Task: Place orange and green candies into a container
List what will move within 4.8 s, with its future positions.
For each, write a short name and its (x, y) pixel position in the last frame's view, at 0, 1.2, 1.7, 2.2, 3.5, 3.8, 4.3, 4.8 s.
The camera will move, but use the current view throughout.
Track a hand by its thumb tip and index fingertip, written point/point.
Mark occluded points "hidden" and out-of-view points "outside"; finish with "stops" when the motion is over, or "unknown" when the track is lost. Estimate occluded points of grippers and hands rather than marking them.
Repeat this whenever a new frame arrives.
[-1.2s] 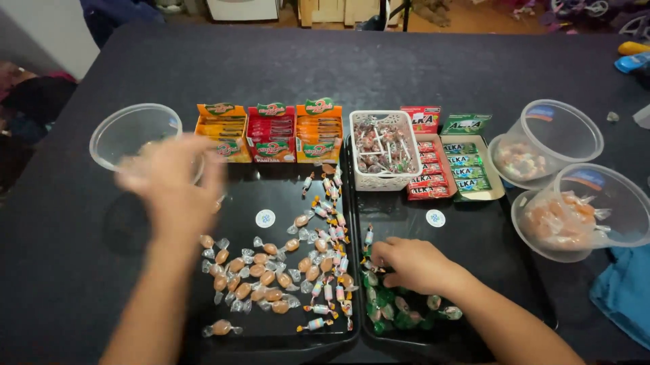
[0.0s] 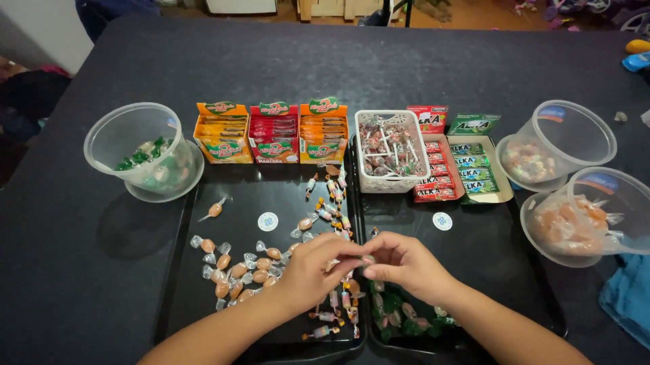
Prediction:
green-wrapped candy: (366, 261) (354, 250) (364, 259) (367, 267) (380, 225) (348, 238) hidden hidden
left hand: (360, 263)/(365, 250) (358, 248)/(360, 255) (361, 254)/(361, 254) (353, 278)/(360, 272) (353, 256)/(355, 234) (337, 242)/(342, 238) (131, 140)/(134, 130) (288, 270)/(303, 252)
right hand: (366, 273)/(363, 257) (371, 266)/(355, 254) (381, 263)/(373, 256) (373, 266)/(372, 270) (389, 233)/(386, 232) (364, 259)/(362, 241) (360, 256)/(355, 238) (360, 261)/(354, 252)

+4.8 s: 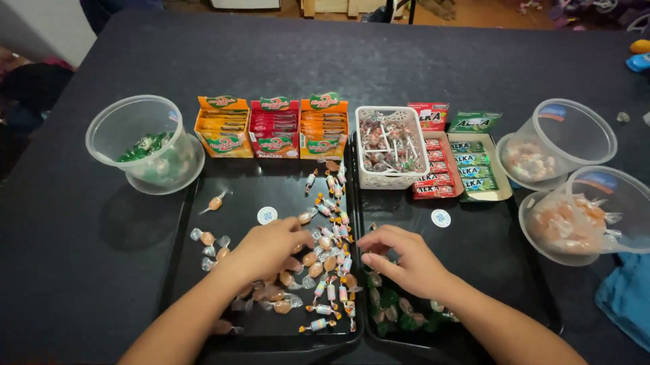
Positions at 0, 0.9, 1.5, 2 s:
orange candy in clear wrapper: (299, 246) (378, 240) (371, 235) (369, 237)
left hand: (292, 265)/(307, 247) (369, 250)/(382, 225) (361, 232)/(362, 225) (359, 236)/(356, 233)
right hand: (365, 256)/(359, 248) (369, 243)/(361, 236) (366, 246)/(368, 227) (372, 242)/(367, 234)

